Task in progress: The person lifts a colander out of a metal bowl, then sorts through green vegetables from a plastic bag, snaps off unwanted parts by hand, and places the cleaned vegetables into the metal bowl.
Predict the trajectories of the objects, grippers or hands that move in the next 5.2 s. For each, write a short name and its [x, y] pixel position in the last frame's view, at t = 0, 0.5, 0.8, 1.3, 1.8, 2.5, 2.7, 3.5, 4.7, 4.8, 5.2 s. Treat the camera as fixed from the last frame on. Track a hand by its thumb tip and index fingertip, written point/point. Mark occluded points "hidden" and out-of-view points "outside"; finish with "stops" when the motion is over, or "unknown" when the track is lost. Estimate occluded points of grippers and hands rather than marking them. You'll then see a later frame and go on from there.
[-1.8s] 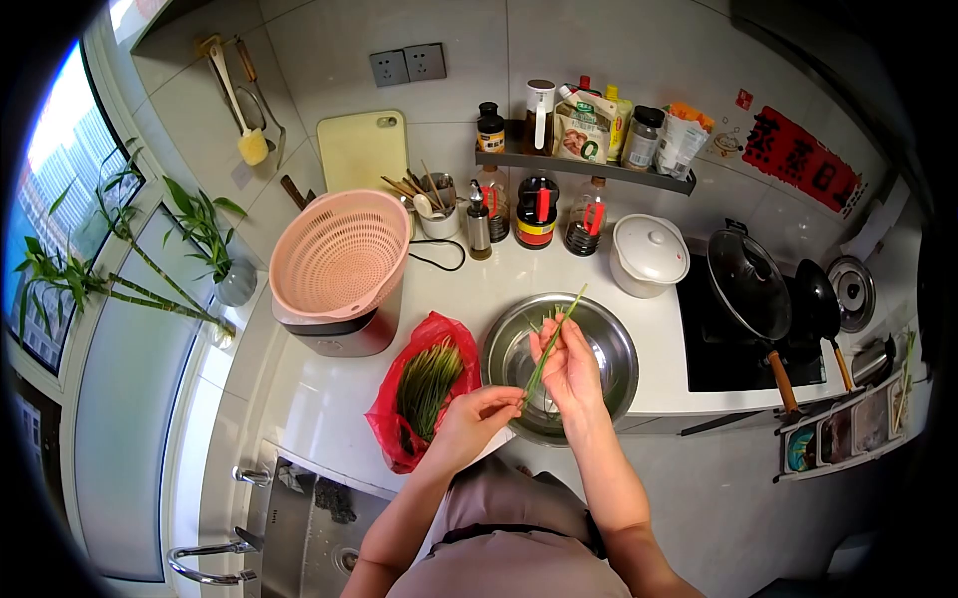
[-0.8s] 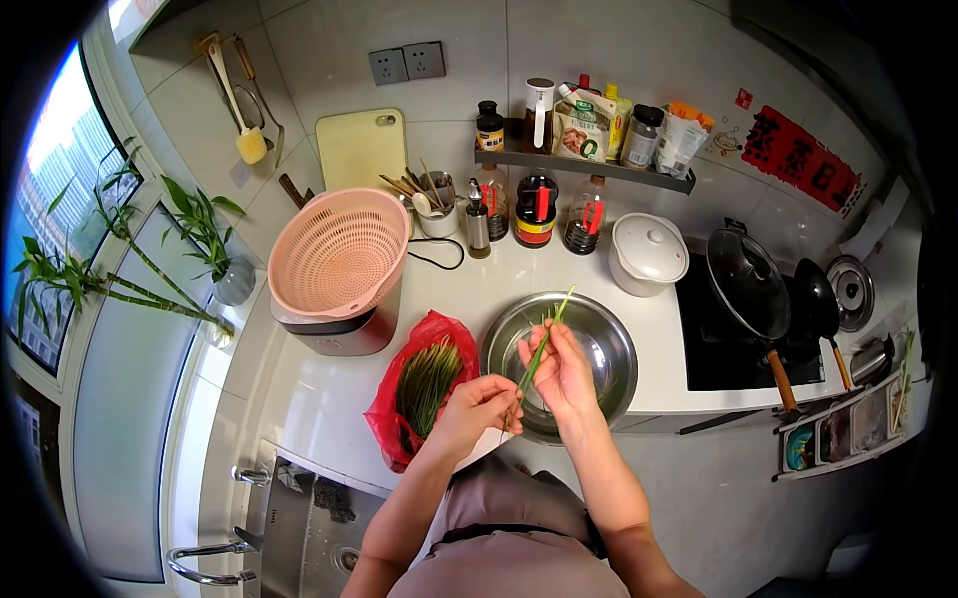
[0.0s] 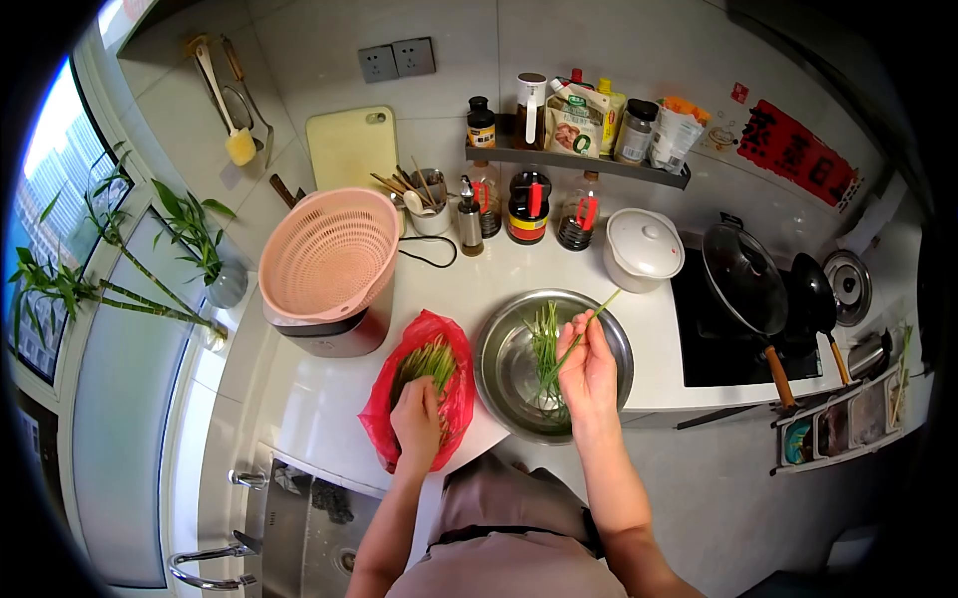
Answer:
green chive stalk: [575, 342] [584, 349] [571, 344] [556, 357] hidden hidden hidden hidden hidden hidden hidden
green chive stalk: hidden hidden hidden hidden hidden [421, 368] [426, 375] [482, 352] [497, 378] [497, 379] [519, 369]
left hand: [427, 388]/[430, 383] [441, 432]/[437, 434] [449, 431]/[447, 429] [431, 408]/[427, 406] [436, 370]/[426, 362] [420, 373]/[415, 367] [424, 373]/[420, 365] [448, 387]/[454, 382] [448, 336]/[454, 334] [439, 335]/[443, 333] [438, 416]/[432, 423]
right hand: [596, 321]/[591, 314] [603, 322]/[597, 313] [584, 331]/[576, 328] [554, 338]/[552, 337] [474, 397]/[477, 378] [437, 388]/[435, 366] [425, 389]/[428, 373] [488, 344]/[472, 334] [488, 381]/[494, 371] [489, 379]/[494, 369] [522, 355]/[508, 348]

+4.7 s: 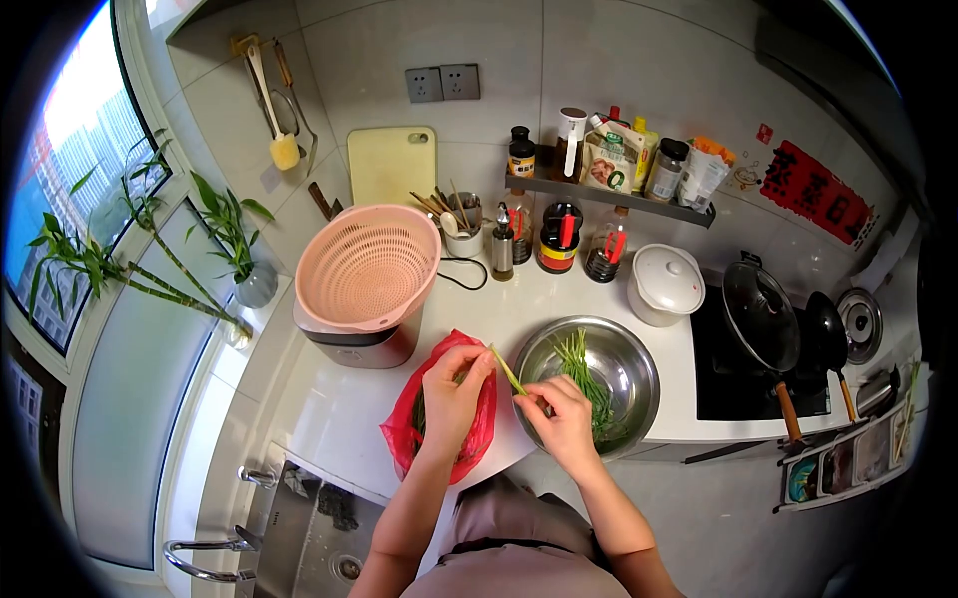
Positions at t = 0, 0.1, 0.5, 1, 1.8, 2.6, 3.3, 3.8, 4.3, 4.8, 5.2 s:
green chive stalk: [528, 398] [528, 399] [550, 391] [556, 390] [584, 372] [600, 368] [604, 367] [591, 365] [597, 369] stops
left hand: [486, 356]/[492, 354] [477, 354]/[481, 352] [459, 433]/[453, 439] [470, 436]/[463, 422] [542, 428]/[551, 408] [488, 395]/[493, 390] [467, 438]/[458, 435] [529, 418]/[539, 410] [471, 408]/[471, 405] [461, 417]/[459, 409] [518, 414]/[526, 399]
right hand: [519, 400]/[526, 391] [521, 398]/[526, 389] [554, 378]/[540, 371] [570, 364]/[550, 361] [610, 347]/[597, 343] [629, 345]/[620, 340] [646, 340]/[635, 335] [622, 348]/[616, 342] [636, 348]/[628, 342] [638, 348]/[627, 343] [627, 350]/[617, 345]

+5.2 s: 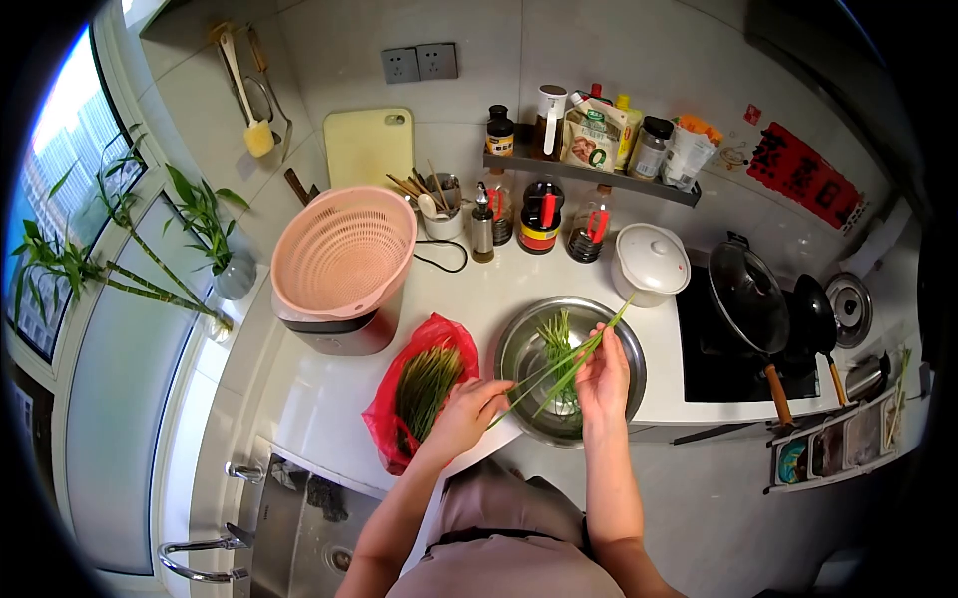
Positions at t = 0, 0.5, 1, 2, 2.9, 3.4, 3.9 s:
green chive stalk: [576, 357] [577, 353] [548, 371] [533, 389] [559, 380] [558, 393] [552, 392]
left hand: [500, 399]/[507, 383] [459, 395]/[462, 393] [469, 392]/[468, 378] [505, 363]/[509, 364] [449, 420]/[441, 417] [505, 389]/[502, 380] [492, 386]/[489, 385]
right hand: [611, 331]/[601, 326] [596, 342]/[587, 337] [545, 370]/[547, 362] [534, 377]/[527, 380] [556, 379]/[546, 378] [540, 392]/[541, 384] [528, 396]/[531, 387]

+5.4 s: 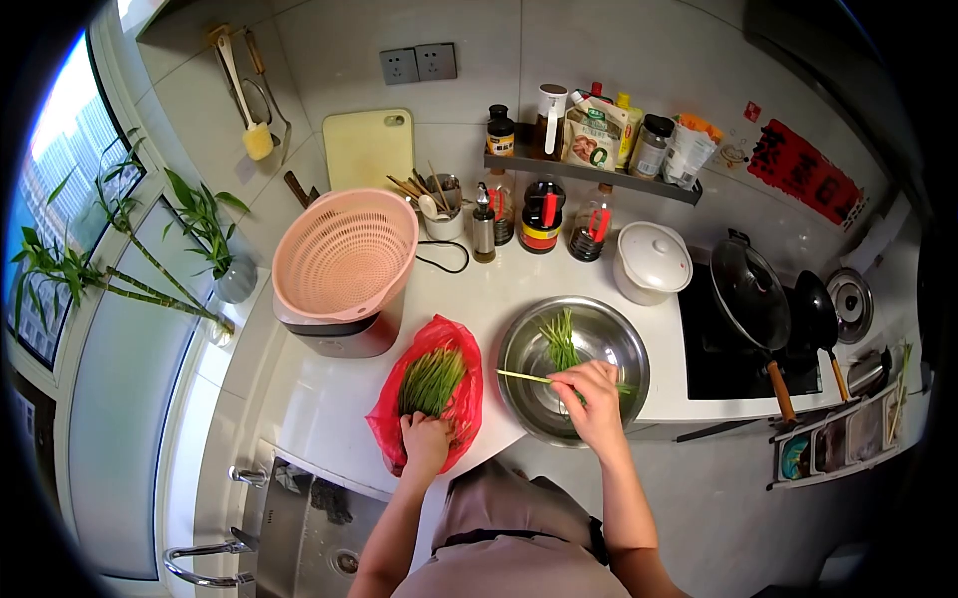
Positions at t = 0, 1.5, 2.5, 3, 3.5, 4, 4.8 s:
green chive stalk: [561, 383] [569, 390] [576, 367] hidden hidden hidden hidden
green chive stalk: hidden hidden hidden hidden [429, 379] [424, 393] [520, 350]
left hand: [448, 433]/[444, 434] [509, 395]/[506, 390] [468, 437]/[460, 436] [442, 387]/[435, 387] [428, 379]/[423, 380] [414, 387]/[409, 387] [481, 365]/[497, 361]
right hand: [555, 386]/[556, 379] [551, 395]/[552, 388] [578, 341]/[575, 345] [551, 362]/[551, 348] [486, 376]/[483, 366] [434, 386]/[436, 375] [538, 326]/[534, 332]

